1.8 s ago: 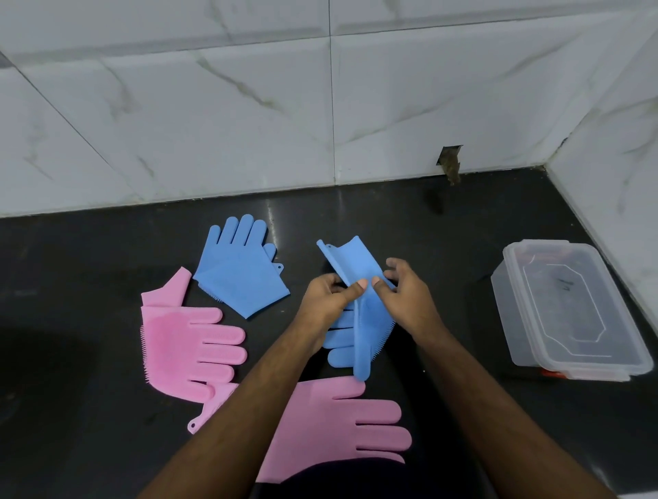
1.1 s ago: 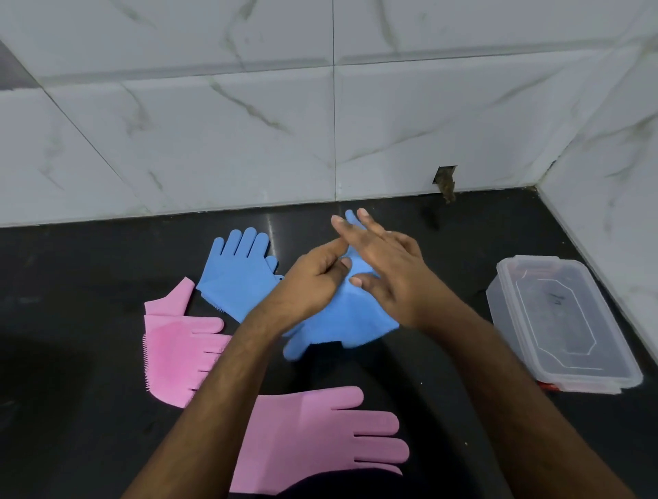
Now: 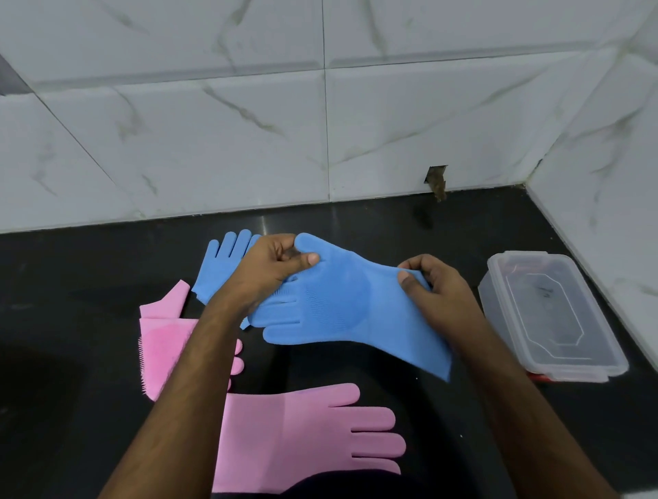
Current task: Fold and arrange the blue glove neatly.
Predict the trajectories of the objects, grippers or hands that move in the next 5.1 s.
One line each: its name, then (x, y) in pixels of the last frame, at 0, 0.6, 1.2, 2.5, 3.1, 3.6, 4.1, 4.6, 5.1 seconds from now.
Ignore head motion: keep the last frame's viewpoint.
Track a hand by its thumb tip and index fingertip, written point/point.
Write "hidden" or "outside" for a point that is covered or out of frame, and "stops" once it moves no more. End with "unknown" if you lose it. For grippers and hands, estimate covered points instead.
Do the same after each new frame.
blue silicone glove: (360, 307) (373, 322) (364, 318) stops
blue silicone glove: (223, 268) (223, 268) (226, 269) (297, 268) (351, 321) (362, 331) (375, 322) (381, 302) (400, 313)
left hand: (319, 255)/(320, 258) (354, 272)/(351, 261) (284, 292)/(258, 275) (358, 288)/(354, 306) (299, 305)/(308, 315) (332, 278)/(347, 279) (370, 293)/(372, 290) (364, 294)/(361, 288) (362, 302)/(362, 294)
right hand: (402, 272)/(400, 276) (408, 340)/(421, 325) (356, 306)/(367, 288) (349, 275)/(333, 285) (371, 308)/(348, 284) (383, 318)/(359, 296) (384, 301)/(384, 300) (386, 298)/(394, 299) (398, 307)/(398, 303)

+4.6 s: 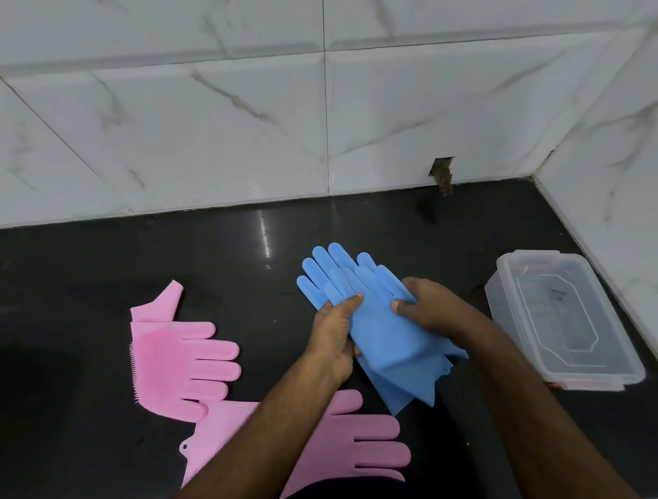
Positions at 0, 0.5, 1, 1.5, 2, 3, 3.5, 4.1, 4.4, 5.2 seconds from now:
blue silicone glove: (396, 334) (417, 360) (385, 320) (369, 322) (368, 323) (366, 324) (368, 324) (369, 324) (372, 325) (377, 327)
left hand: (366, 297)/(363, 290) (364, 305)/(364, 296) (345, 281)/(341, 271) (330, 284)/(326, 274) (328, 281)/(324, 277) (314, 291)/(315, 293) (315, 291)/(316, 296) (319, 294)/(313, 302) (348, 322)/(343, 336) (379, 365)/(361, 352)
right hand: (390, 300)/(397, 301) (402, 311)/(401, 305) (383, 284)/(387, 282) (371, 278)/(374, 284) (369, 275)/(379, 283) (380, 281)/(385, 287) (382, 280)/(388, 288) (383, 284)/(392, 282) (401, 302)/(405, 295) (418, 333)/(427, 331)

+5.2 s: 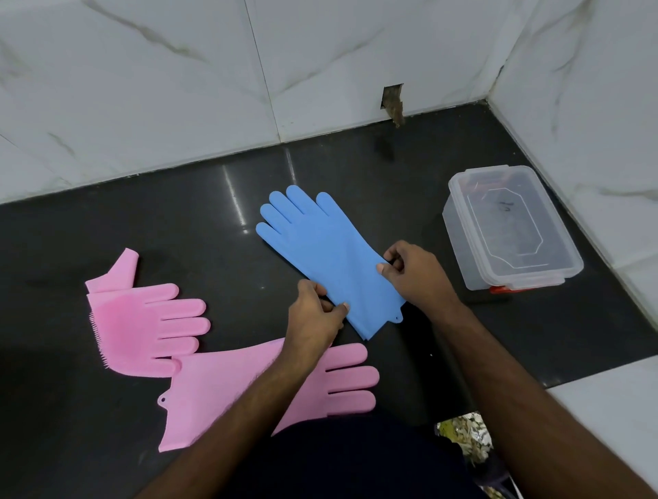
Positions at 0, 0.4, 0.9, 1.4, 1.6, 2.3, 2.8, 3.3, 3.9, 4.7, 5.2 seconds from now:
blue silicone glove: (333, 261) (333, 261) (333, 261) (334, 263) (328, 258) (323, 250) (328, 268) stops
left hand: (345, 299)/(326, 289) (349, 301)/(331, 295) (351, 307)/(347, 301) (328, 315)/(349, 293) (359, 333)/(348, 289) (308, 277)/(318, 272) (303, 259)/(313, 251) (297, 248)/(313, 256) (297, 254)/(309, 263) (297, 259)/(291, 274) (294, 247)/(290, 264)
right hand: (380, 265)/(389, 262) (381, 269)/(389, 265) (382, 266)/(389, 267) (385, 263)/(373, 258) (375, 256)/(359, 252) (362, 259)/(356, 245) (357, 255)/(351, 253) (359, 251)/(362, 262) (355, 249)/(359, 259) (356, 250)/(359, 257) (354, 240)/(358, 243)

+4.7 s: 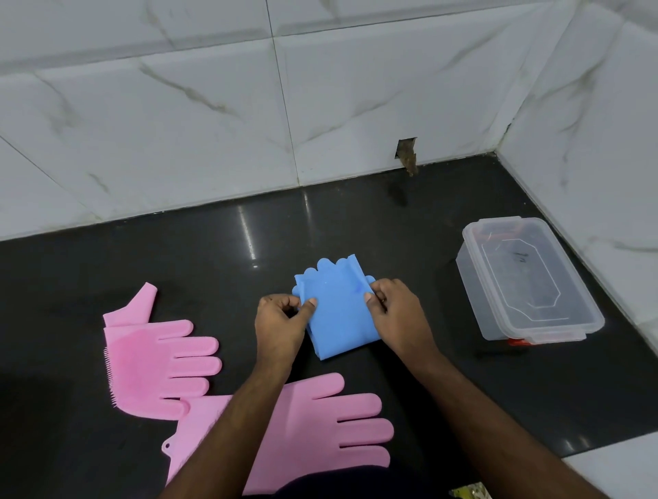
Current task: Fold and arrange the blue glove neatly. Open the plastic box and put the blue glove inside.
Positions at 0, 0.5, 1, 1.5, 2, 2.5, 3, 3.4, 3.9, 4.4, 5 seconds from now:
blue silicone glove: (338, 311) (337, 306) (339, 307) (344, 305) (355, 298) (360, 306) stops
blue silicone glove: (339, 309) (338, 304) (340, 305) (345, 303) (356, 296) (361, 303) stops
pink silicone glove: (288, 435) (288, 435) (288, 435) (288, 435) (288, 435) (288, 435) (288, 435) (288, 435) (288, 435) (280, 440) (264, 442)
left hand: (312, 300)/(305, 315) (309, 288)/(305, 305) (313, 288)/(293, 284) (316, 278)/(315, 284) (328, 265)/(332, 268) (335, 275)/(323, 278) (337, 282)/(313, 270) (288, 311)/(281, 306) (255, 386)/(250, 386) (263, 400)/(247, 412) (254, 378)/(237, 400)
right hand: (371, 293)/(374, 301) (369, 283)/(373, 287) (364, 284)/(379, 275) (367, 280)/(373, 294) (381, 268)/(379, 270) (385, 285)/(390, 286) (367, 284)/(375, 263) (308, 306)/(309, 290) (260, 368)/(259, 358) (276, 399)/(279, 391) (268, 385)/(267, 378)

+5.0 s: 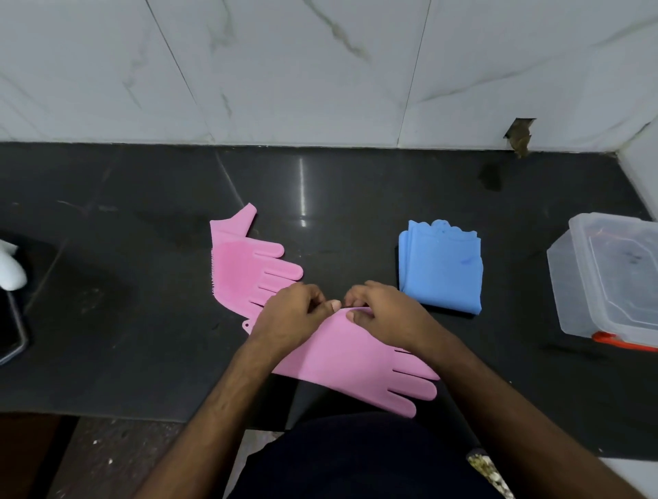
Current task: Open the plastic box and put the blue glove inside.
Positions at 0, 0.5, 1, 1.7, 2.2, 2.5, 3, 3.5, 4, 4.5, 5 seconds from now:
pink silicone glove: (339, 355) (469, 310) stops
clear plastic box with red handles: (610, 286) (610, 286) (600, 284) (587, 279) (591, 274) (609, 280) (613, 280) (617, 280) (625, 295) (618, 289) (601, 271)
clear plastic box lid: (623, 276) (623, 276) (618, 277) (605, 270) (611, 259) (642, 258) (657, 252) outside outside outside outside
left hand: (338, 301)/(321, 315) (439, 282)/(435, 287) (606, 294)/(581, 270) (626, 330)/(588, 248) (589, 299)/(589, 247) (613, 279)/(605, 233) (631, 258)/(619, 216) (622, 257)/(625, 225) (607, 259)/(633, 234) (608, 248)/(634, 221) (629, 230)/outside
right hand: (349, 311)/(346, 306) (467, 278)/(462, 275) outside (647, 297)/outside (602, 313)/(653, 273) (625, 307)/(648, 279) (657, 274)/outside (650, 269)/outside (622, 269)/(655, 241) (648, 261)/(656, 236) (647, 252)/outside

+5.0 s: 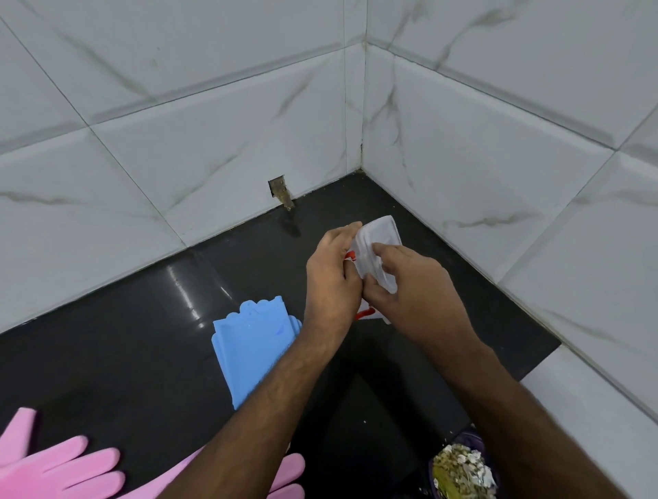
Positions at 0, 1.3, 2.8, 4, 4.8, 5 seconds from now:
blue silicone glove: (255, 348) (255, 348) (261, 348) (262, 348) (263, 287) (303, 267)
blue silicone glove: (256, 346) (256, 346) (261, 346) (263, 345) (264, 284) (304, 264)
clear plastic box with red handles: (370, 283) (341, 269) stops
clear plastic box lid: (380, 252) (408, 263) (416, 261) stops
left hand: (350, 256)/(354, 225) (338, 304)/(332, 271) (243, 343)/(217, 324) (231, 341)/(219, 347) (231, 265)/(233, 267) (278, 238)/(268, 243)
right hand: (359, 274)/(374, 239) (419, 302)/(417, 299) (275, 340)/(300, 306) (274, 340)/(301, 321) (279, 271)/(289, 257) (317, 247)/(327, 230)

